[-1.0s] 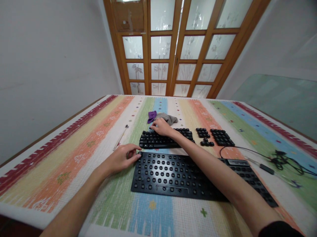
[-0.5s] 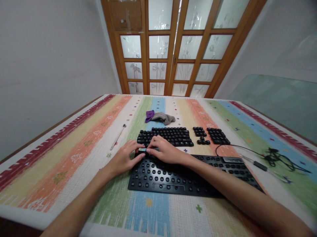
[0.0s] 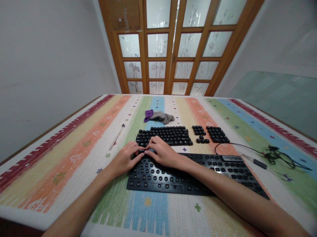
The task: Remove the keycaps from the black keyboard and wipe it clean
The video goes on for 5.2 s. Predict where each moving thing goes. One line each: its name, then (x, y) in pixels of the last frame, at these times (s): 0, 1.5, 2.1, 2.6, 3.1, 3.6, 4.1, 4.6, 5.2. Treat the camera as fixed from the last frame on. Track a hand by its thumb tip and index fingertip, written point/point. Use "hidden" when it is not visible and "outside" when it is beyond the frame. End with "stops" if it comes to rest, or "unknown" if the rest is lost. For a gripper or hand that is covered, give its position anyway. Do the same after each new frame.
black keycap: hidden hidden hidden (152, 129) (150, 129) (149, 149) (149, 151) stops
left hand: (143, 154)/(146, 152) (143, 155)/(144, 155) (143, 155)/(145, 154) (143, 155)/(145, 153) (143, 155)/(145, 153) (144, 155)/(146, 152) (149, 156)/(148, 155) stops

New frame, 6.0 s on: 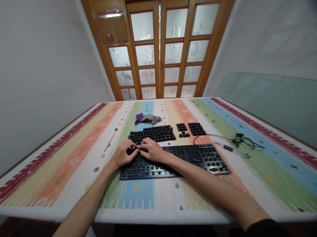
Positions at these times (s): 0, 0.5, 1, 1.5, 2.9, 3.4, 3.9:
left hand: (138, 149)/(137, 150) (137, 149)/(139, 149) (136, 149)/(138, 149) (136, 149)/(138, 149) (137, 148)/(139, 150) (137, 148)/(139, 149) (135, 149)/(139, 144)
right hand: (139, 151)/(137, 150) (140, 150)/(137, 149) (140, 150)/(139, 149) (140, 150)/(140, 151) (140, 152)/(140, 153) (143, 135)/(142, 136) (144, 129)/(144, 130)

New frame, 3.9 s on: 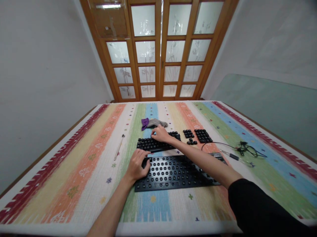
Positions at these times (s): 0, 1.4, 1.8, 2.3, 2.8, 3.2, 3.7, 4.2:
black keycap: (152, 135) (157, 148) (155, 158) stops
left hand: (147, 160)/(151, 154) (148, 159)/(152, 154) (151, 161)/(155, 156) (152, 160)/(155, 159) (153, 161)/(155, 160) (153, 160)/(155, 163) (154, 160)/(157, 161) (154, 160)/(157, 161)
right hand: (152, 135)/(151, 136) (158, 149)/(158, 145) (156, 160)/(155, 155) (156, 161)/(154, 157) (157, 160)/(154, 158) stops

